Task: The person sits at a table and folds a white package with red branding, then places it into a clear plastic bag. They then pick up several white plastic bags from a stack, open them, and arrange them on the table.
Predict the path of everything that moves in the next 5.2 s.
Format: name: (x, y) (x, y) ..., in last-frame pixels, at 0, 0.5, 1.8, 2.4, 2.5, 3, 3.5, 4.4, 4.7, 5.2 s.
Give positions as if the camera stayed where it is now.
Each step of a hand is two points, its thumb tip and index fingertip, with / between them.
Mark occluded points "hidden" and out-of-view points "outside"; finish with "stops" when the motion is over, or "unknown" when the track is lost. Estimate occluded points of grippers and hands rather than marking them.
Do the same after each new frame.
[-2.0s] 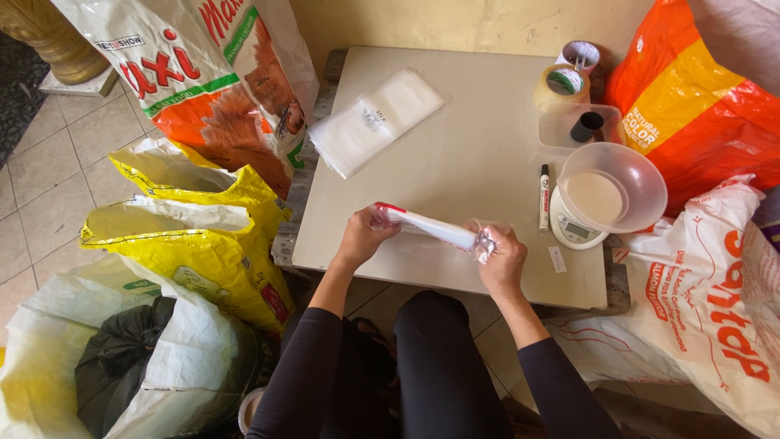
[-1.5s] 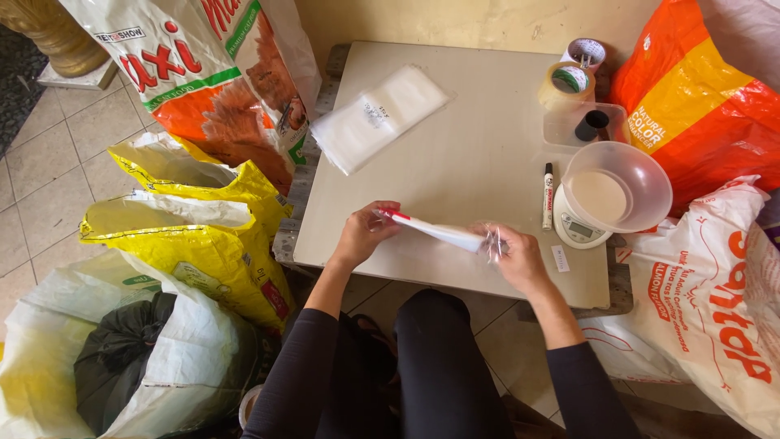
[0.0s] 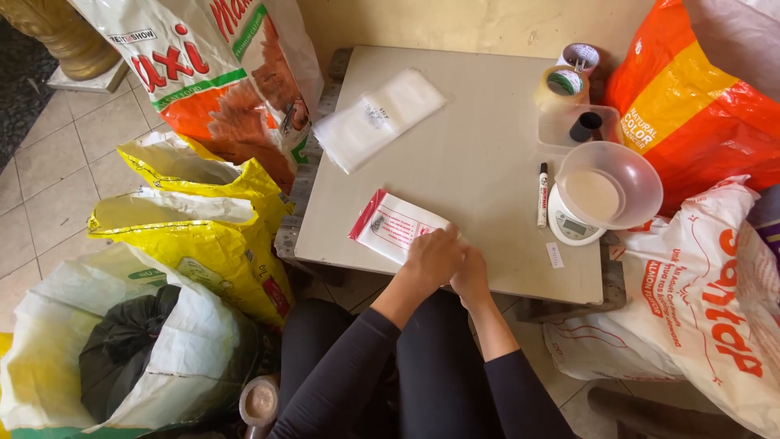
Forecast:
white package with red branding: (400, 229) (397, 234) (380, 201) (355, 214) (354, 217) (353, 203) (354, 197) (405, 164) stops
left hand: (460, 251)/(451, 251) (452, 260)/(444, 265) (374, 219)/(372, 208) (338, 198)/(347, 193) (333, 197)/(341, 192) (322, 189)/(330, 184) (363, 236)/(366, 211) (399, 108)/(374, 82) (396, 110)/(368, 85) (387, 104)/(379, 86)
right hand: (448, 258)/(446, 266) (444, 256)/(436, 264) (439, 170)/(443, 166) (469, 251)/(472, 243) (468, 252)/(468, 243) (412, 219)/(413, 215) (433, 222)/(435, 222) (403, 193)/(400, 191) (397, 184)/(395, 184) (404, 182)/(405, 175)

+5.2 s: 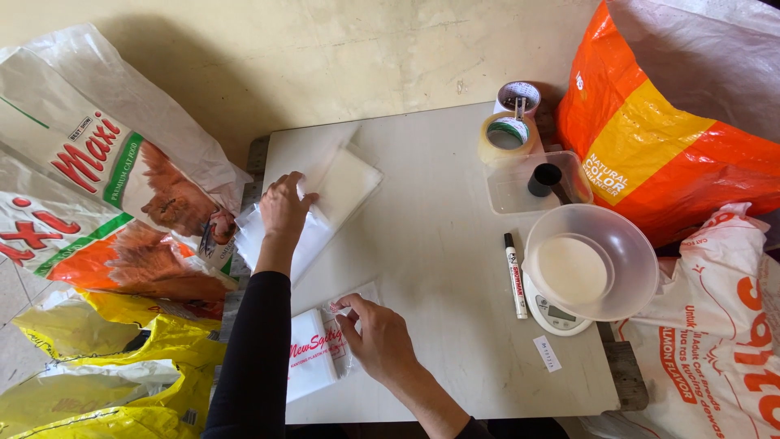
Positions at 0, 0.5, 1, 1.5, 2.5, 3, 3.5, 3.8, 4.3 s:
white package with red branding: (311, 350) (301, 378) (301, 378) (279, 382) (250, 380) (218, 398) (229, 386) stops
clear plastic bag with black writing: (307, 193) (316, 165) (383, 266) (413, 285) (448, 245) (393, 294) (403, 305) (404, 302) (407, 309)
left hand: (315, 197)/(300, 180) (319, 172)/(306, 178) (374, 258)/(366, 257) (345, 311)/(333, 280) (230, 331)/(225, 329) (276, 299)/(260, 286) (373, 304)/(355, 266) (378, 300)/(362, 268) (411, 325)/(410, 267)
right hand: (339, 319)/(340, 306) (359, 299)/(362, 288) (391, 302)/(437, 231) (416, 264)/(426, 271) (424, 261)/(422, 257) (396, 314)/(378, 319) (392, 351)/(385, 327) (408, 315)/(424, 254) (427, 329)/(431, 290)

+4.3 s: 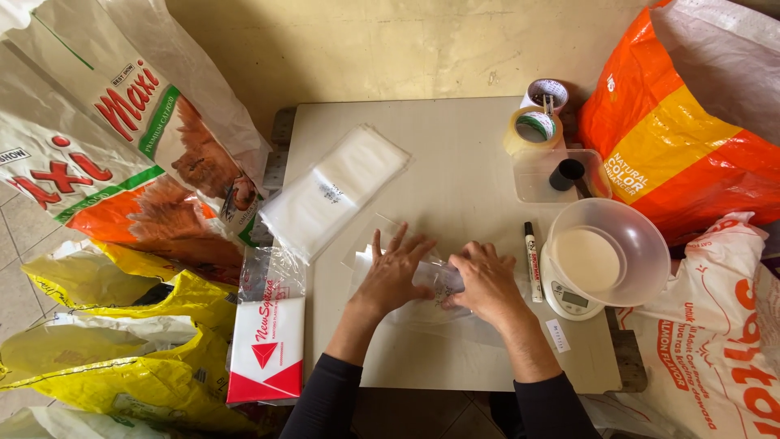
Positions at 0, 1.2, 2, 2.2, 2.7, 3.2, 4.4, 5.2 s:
clear plastic bag with black writing: (429, 283) (409, 229) (407, 219) (411, 225) (409, 221) (409, 215) (411, 215) (412, 236)
left hand: (433, 298)/(435, 244) (354, 232)/(343, 232) (380, 250)/(352, 232) (383, 256)/(354, 229) (388, 254)/(378, 256) (391, 259)/(373, 250) (394, 256)/(380, 251) (378, 259)/(363, 252)
right hand: (447, 303)/(452, 268) (466, 233)/(470, 229) (445, 246)/(457, 245) (444, 248)/(458, 240) (450, 244)/(463, 243) (457, 249)/(474, 249) (448, 245)/(461, 239) (458, 243)/(468, 241)

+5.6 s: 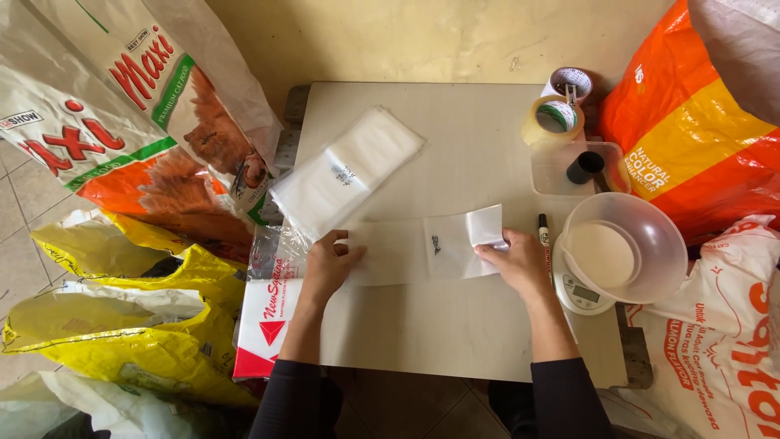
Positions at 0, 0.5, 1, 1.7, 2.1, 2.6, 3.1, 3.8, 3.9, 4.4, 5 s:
clear plastic bag with black writing: hidden hidden hidden (353, 162) (352, 161) (321, 69) (370, 204) (427, 247) (431, 238) (430, 263) (436, 141)
left hand: (367, 252)/(351, 236) (357, 246)/(353, 242) (362, 201)/(353, 183) (366, 177)/(364, 177) (365, 170)/(361, 170) (307, 105)/(313, 115) (345, 202)/(360, 178) (353, 232)/(358, 225) (359, 236)/(358, 229) (387, 290)/(378, 293) (402, 176)/(401, 185)
right hand: (478, 247)/(490, 241) (497, 240)/(503, 244) (466, 239)/(484, 210) (461, 233)/(469, 212) (464, 233)/(468, 215) (452, 226)/(461, 210) (407, 249)/(409, 248) (468, 260)/(476, 236) (468, 248)/(480, 228) (456, 299)/(467, 307) (464, 182)/(474, 181)

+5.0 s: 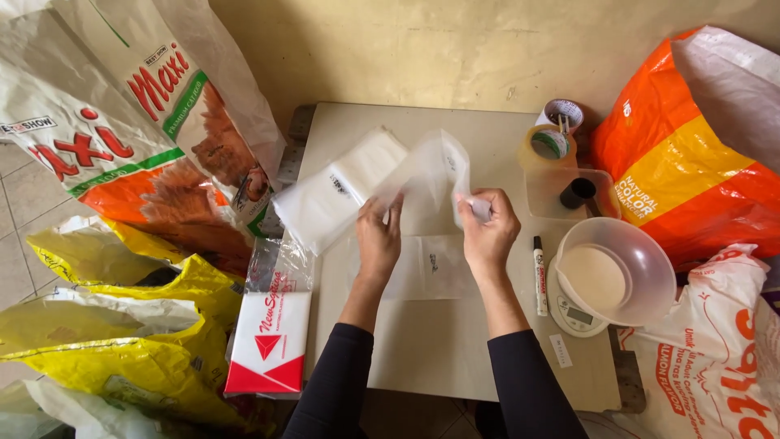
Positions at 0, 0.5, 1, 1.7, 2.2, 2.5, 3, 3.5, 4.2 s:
clear plastic bag with black writing: (436, 165) (422, 178) (433, 180) (440, 185) (440, 185) (437, 186) (436, 189) (434, 197) (425, 196)
left hand: (403, 197)/(402, 205) (406, 205)/(392, 224) (414, 216)/(391, 200) (409, 213)/(394, 205) (406, 211)/(394, 206) (403, 215)/(388, 203) (386, 206)/(378, 205) (375, 196)/(377, 199) (365, 203)/(368, 196)
right hand: (462, 204)/(472, 204) (455, 211)/(471, 209) (462, 216)/(478, 212) (464, 211)/(482, 207) (470, 211)/(482, 206) (481, 221)/(490, 214) (483, 217)/(490, 220) (491, 209)/(497, 209) (486, 215)/(495, 217)

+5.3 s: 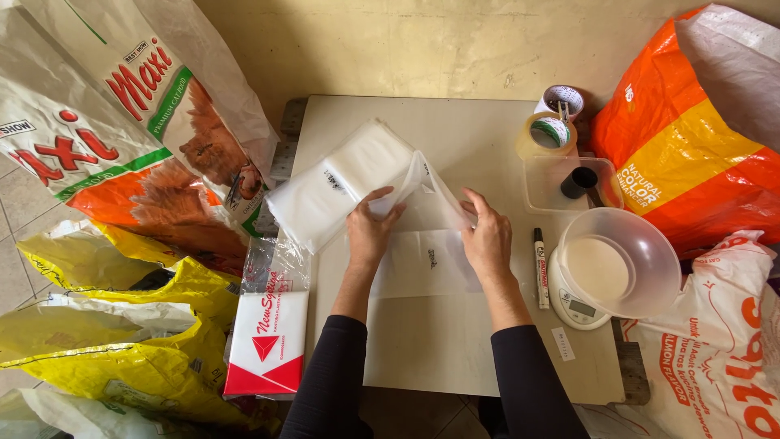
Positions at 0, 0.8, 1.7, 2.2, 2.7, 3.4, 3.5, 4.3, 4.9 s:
clear plastic bag with black writing: (419, 179) (422, 173) (412, 238) (424, 258) stops
left hand: (402, 206)/(388, 196) (394, 204)/(375, 216) (353, 246)/(345, 240) (355, 270)/(351, 267) (353, 273)/(349, 268) (353, 271)/(328, 260) (350, 260)/(324, 250) (368, 198)/(355, 185) (358, 185)/(351, 188)
right hand: (460, 213)/(461, 193) (458, 206)/(463, 200) (478, 241)/(484, 237) (491, 256)/(499, 249) (489, 263)/(497, 253) (482, 264)/(511, 223) (478, 265)/(509, 218) (377, 316)/(374, 302) (389, 291)/(385, 281)

